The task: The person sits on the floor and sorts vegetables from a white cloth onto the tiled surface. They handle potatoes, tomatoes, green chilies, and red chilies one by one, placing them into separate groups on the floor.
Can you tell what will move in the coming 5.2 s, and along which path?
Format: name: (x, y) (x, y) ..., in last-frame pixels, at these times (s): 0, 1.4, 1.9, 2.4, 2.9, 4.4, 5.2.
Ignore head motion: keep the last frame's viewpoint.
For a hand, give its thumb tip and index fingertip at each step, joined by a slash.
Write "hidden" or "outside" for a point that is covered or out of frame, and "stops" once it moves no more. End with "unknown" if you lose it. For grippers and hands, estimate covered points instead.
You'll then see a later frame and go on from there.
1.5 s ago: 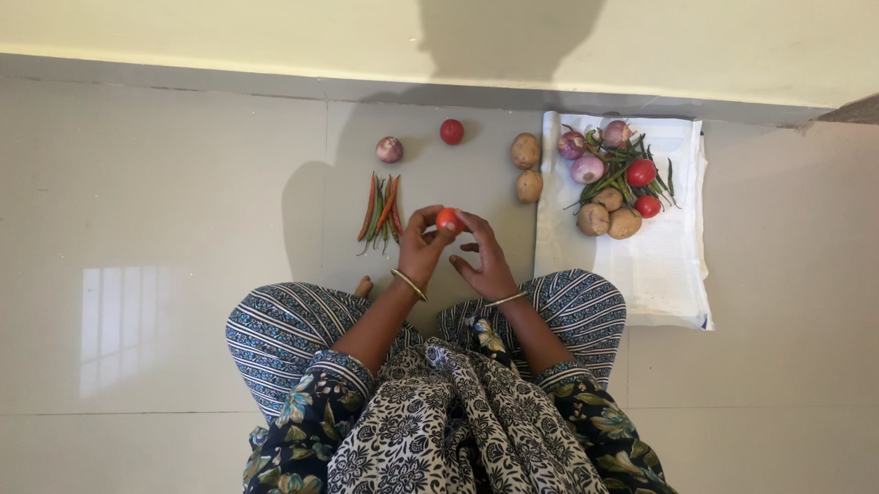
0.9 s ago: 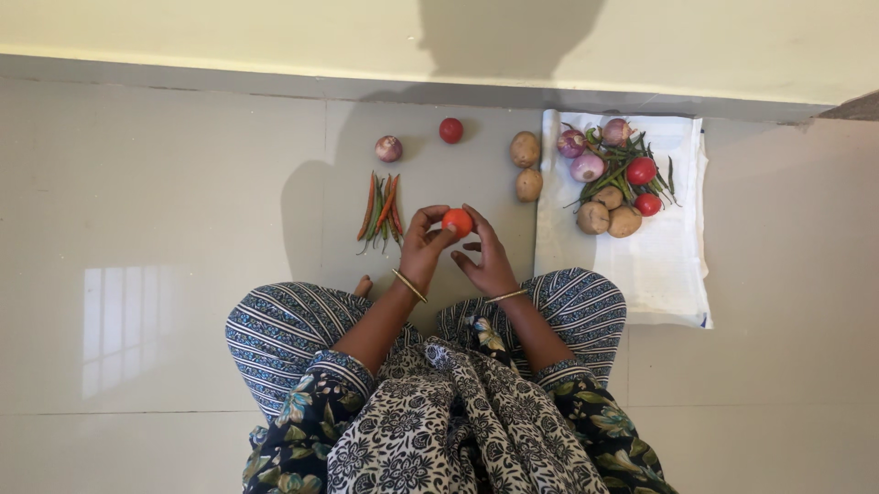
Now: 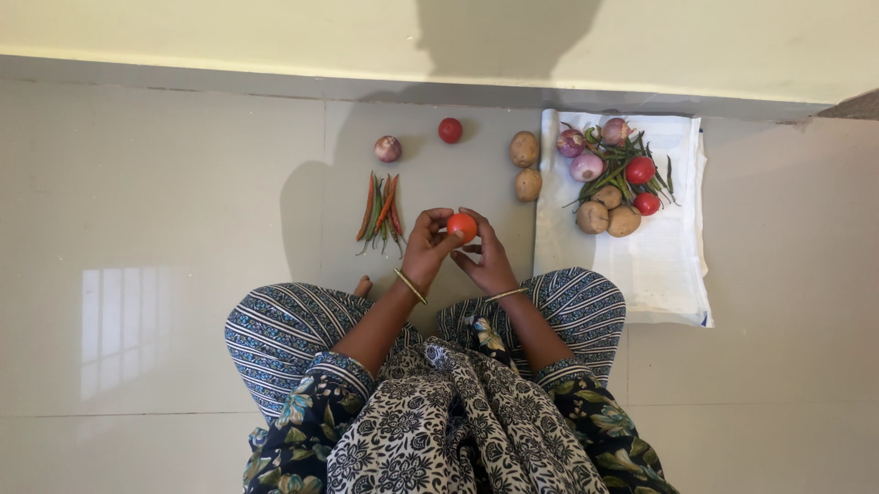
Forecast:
orange-red tomato: (461, 228) (452, 233) (451, 227) (459, 244) (459, 227) (456, 236) (445, 221)
left hand: (459, 233)/(450, 213) (464, 245)/(452, 217) (457, 237)/(439, 215) (469, 251)/(445, 213) (457, 237)/(439, 209) (463, 244)/(453, 217) (454, 232)/(444, 204)
right hand: (452, 254)/(463, 211) (450, 265)/(452, 221) (449, 260)/(461, 216) (450, 263)/(452, 232) (451, 256)/(464, 211) (450, 264)/(451, 222) (451, 263)/(455, 214)

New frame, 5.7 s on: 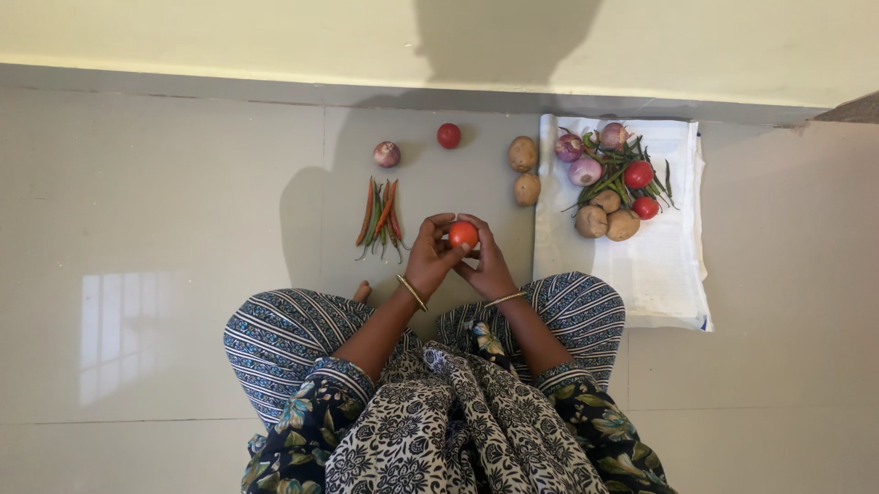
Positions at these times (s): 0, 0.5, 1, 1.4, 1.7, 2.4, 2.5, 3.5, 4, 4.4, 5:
orange-red tomato: (463, 236) (439, 223) (460, 234) (447, 223) (459, 242) (438, 221) (439, 224) (449, 225) (464, 232) (445, 223) (464, 239)
left hand: (464, 246)/(452, 216) (450, 231)/(440, 207) (464, 241)/(449, 215) (443, 225)/(439, 214) (464, 244)/(458, 225) (440, 224)/(430, 213) (449, 231)/(440, 214) (455, 234)/(441, 211) (461, 241)/(442, 209) (449, 231)/(438, 211) (465, 247)/(459, 225)

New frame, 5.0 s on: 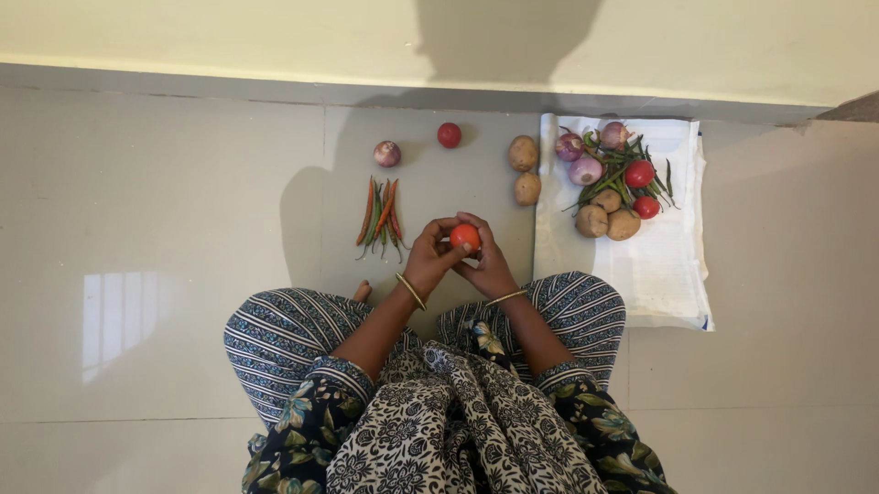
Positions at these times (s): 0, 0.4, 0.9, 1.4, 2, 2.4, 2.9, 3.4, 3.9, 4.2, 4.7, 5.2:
orange-red tomato: (464, 239) (446, 224) (465, 240) (449, 224) (464, 237) (445, 226) (462, 233) (443, 223) (464, 234) (442, 220) (461, 238) (438, 217)
left hand: (465, 246)/(459, 224) (451, 231)/(438, 213) (468, 249)/(459, 225) (454, 231)/(440, 213) (466, 246)/(458, 223) (452, 232)/(437, 215) (464, 243)/(455, 221) (450, 230)/(436, 213) (462, 243)/(452, 222) (443, 225)/(435, 206) (464, 243)/(453, 218) (438, 221)/(431, 208)

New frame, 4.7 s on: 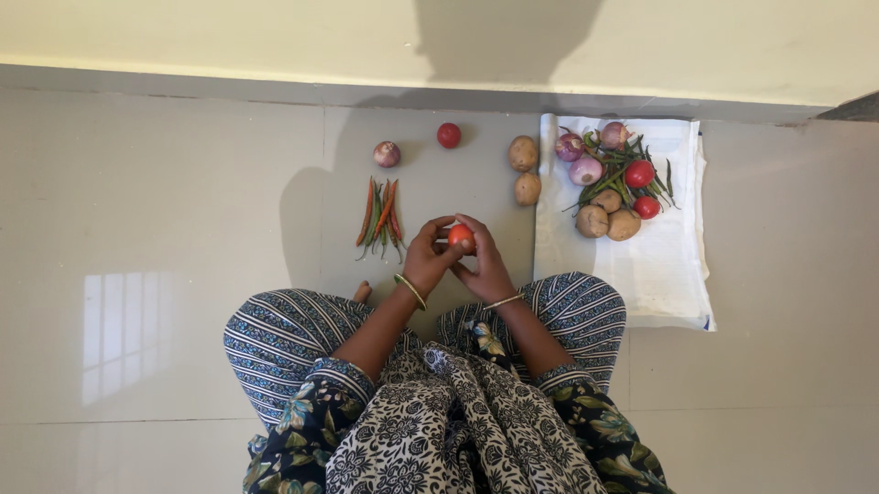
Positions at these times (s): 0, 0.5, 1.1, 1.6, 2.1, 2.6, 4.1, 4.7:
orange-red tomato: (461, 239) (439, 218) (465, 240) (440, 223) (465, 236) (445, 221) (458, 173) (461, 152)
left hand: (465, 244)/(454, 218) (438, 222)/(431, 209) (467, 248)/(458, 223) (449, 229)/(438, 205) (467, 246)/(454, 212) (449, 231)/(438, 208) (458, 236)/(439, 213) (462, 237)/(452, 216)
right hand: (449, 264)/(460, 217) (448, 263)/(457, 215) (452, 261)/(460, 220) (447, 266)/(455, 216) (451, 262)/(461, 219) (451, 262)/(461, 213) (456, 192)/(453, 167) (463, 171)/(469, 143)

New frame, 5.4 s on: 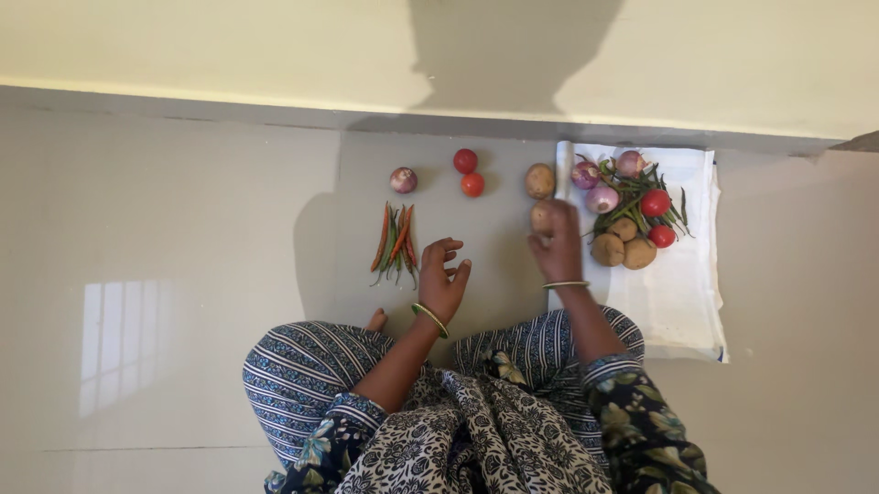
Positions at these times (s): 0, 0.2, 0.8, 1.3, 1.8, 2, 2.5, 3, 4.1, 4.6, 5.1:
bunch of green chilies: hidden hidden hidden hidden (651, 219) (659, 220) (611, 215) (492, 240) (455, 246) (455, 244) (470, 241)
round brown potato: (607, 250) (607, 250) (603, 254) (583, 264) (581, 257) (575, 262) stops
left hand: (467, 264)/(458, 244) (464, 265)/(455, 246) (462, 269)/(455, 252) (460, 267)/(454, 250) (461, 262)/(454, 246) (462, 261)/(453, 244) (464, 260)/(458, 245) (471, 260)/(466, 248) (462, 249)/(464, 248) (459, 245)/(460, 249) (433, 230)/(432, 226)
right hand: (531, 234)/(541, 204) (610, 221)/(623, 208) (623, 227)/(642, 215) (634, 223)/(645, 212) (654, 227)/(661, 214) (664, 230)/(674, 216) (614, 230)/(619, 217) (510, 259)/(505, 244) (472, 271)/(465, 258) (470, 274)/(459, 285) (477, 269)/(464, 273)

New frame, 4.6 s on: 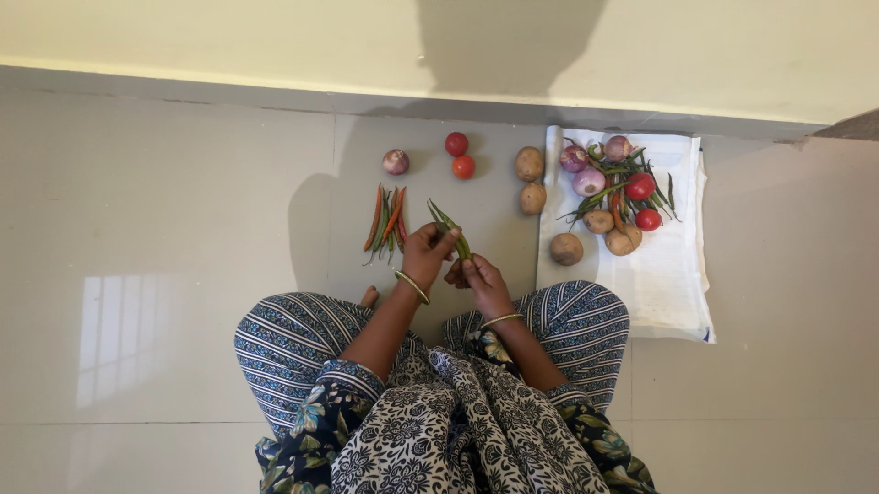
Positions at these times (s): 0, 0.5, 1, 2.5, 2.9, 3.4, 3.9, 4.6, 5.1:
left hand: (456, 231)/(457, 235) (430, 216)/(429, 212) (459, 236)/(455, 239) (427, 208)/(429, 212) (460, 233)/(468, 238) (388, 196)/(400, 199) (458, 229)/(465, 231) (466, 242)/(468, 241) (395, 198)/(408, 200)

